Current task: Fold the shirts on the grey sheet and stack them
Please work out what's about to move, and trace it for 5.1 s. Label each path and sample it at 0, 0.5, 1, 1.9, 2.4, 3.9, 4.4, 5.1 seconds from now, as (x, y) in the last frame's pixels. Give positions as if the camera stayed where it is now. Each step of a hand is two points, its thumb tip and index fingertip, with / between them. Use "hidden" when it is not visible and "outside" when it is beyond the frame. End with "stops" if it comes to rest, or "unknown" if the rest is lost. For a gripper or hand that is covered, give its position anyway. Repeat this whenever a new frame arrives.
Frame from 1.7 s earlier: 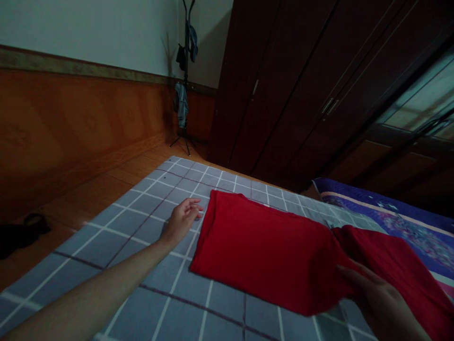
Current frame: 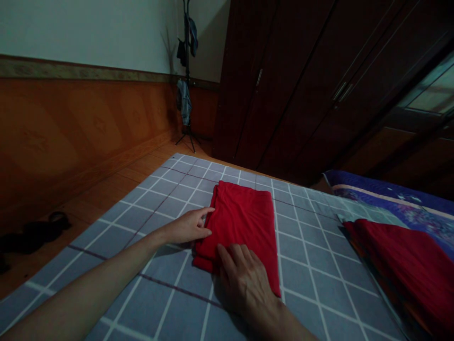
left hand: (211, 233)/(216, 211) (217, 226)/(221, 213) (223, 254)/(220, 257) outside/(292, 291) (264, 306)/(288, 292) (254, 258)/(261, 246) (250, 259)/(252, 230) (248, 270)/(255, 233)
right hand: (230, 264)/(219, 253) (251, 291)/(234, 280) (287, 301)/(275, 304) (277, 197)/(269, 195) (274, 192)/(266, 186) (243, 200)/(232, 203) (244, 197)/(237, 198) (239, 188)/(229, 186)

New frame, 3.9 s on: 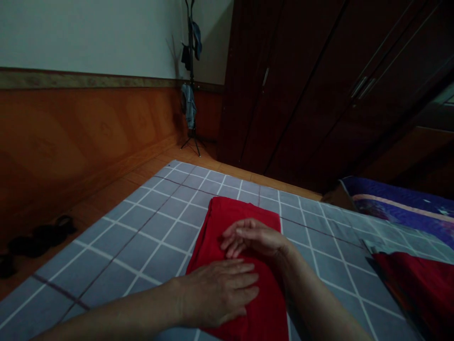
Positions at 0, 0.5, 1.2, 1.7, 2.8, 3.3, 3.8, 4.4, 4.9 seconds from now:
left hand: (249, 309)/(261, 288) (244, 310)/(250, 264) (241, 328)/(254, 268) (242, 330)/(253, 271) (239, 326)/(246, 253) (234, 332)/(242, 248) (204, 322)/(231, 241) (219, 300)/(221, 230) (233, 248)/(236, 221)
right hand: (237, 226)/(225, 228) (240, 220)/(233, 219) (233, 208)/(224, 203) (197, 224)/(197, 210) (248, 234)/(255, 214) (241, 296)/(251, 251) outside/(246, 259) outside/(242, 265) outside/(242, 267)

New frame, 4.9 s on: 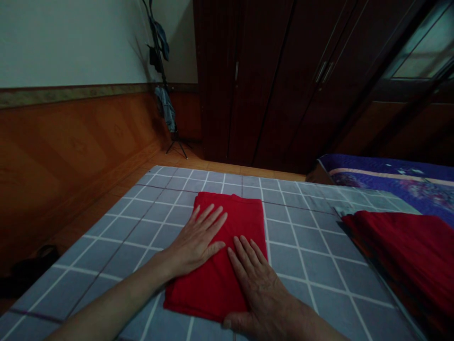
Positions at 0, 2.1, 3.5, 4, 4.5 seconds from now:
red shirt: (221, 256) (233, 261) (248, 272) hidden outside
left hand: (217, 237)/(219, 212) (202, 252)/(193, 262) unknown
right hand: (225, 328)/(229, 253) (266, 251)/(269, 252) outside/(311, 332) unknown

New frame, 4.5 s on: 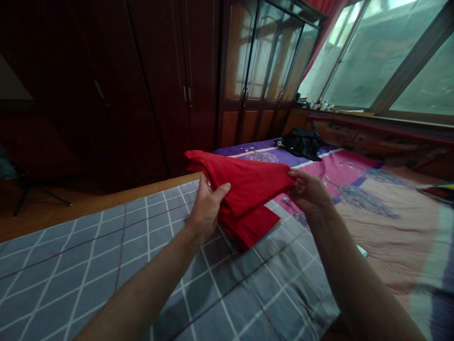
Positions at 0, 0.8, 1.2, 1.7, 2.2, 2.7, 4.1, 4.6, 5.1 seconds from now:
red shirt: (245, 182) (241, 208) stops
left hand: (231, 187)/(220, 172) (240, 219)/(232, 211) (220, 204)/(216, 199) (229, 204)/(225, 192) (227, 204)/(222, 191) (227, 206)/(223, 191) (226, 206)/(223, 192) (244, 221)/(245, 209) (238, 236)/(236, 214)
right hand: (285, 177)/(286, 176) (273, 211)/(270, 209) (265, 203)/(267, 195) (231, 199)/(237, 189) (224, 193)/(230, 183) (227, 201)/(228, 193) (249, 199)/(257, 206) (249, 199)/(256, 206) (245, 199)/(251, 203)

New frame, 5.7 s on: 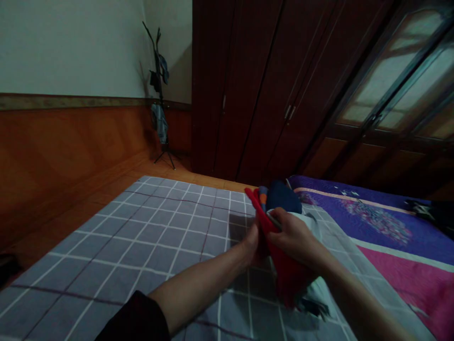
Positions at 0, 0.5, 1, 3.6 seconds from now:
pale grey-blue shirt: (312, 265) (179, 227) (181, 236) hidden
navy shirt: (284, 198) (156, 205) (158, 201) (158, 201)
orange and blue striped shirt: (262, 197) (203, 238) (207, 228) (207, 228)
left hand: (259, 211)/(283, 227) (142, 219)/(147, 220) (160, 247)/(148, 212) unknown
right hand: (275, 235)/(270, 224) (133, 276)/(136, 265) (202, 207)/(204, 206) (193, 213)/(190, 215)

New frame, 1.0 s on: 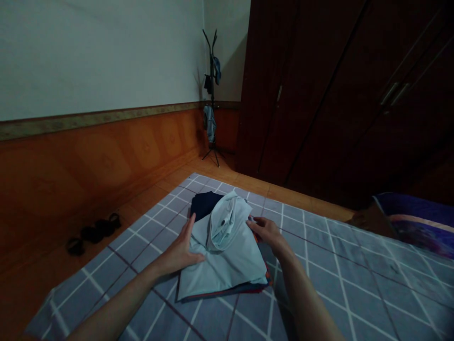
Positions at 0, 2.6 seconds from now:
right hand: (248, 220)/(250, 218) (237, 226)/(234, 226)

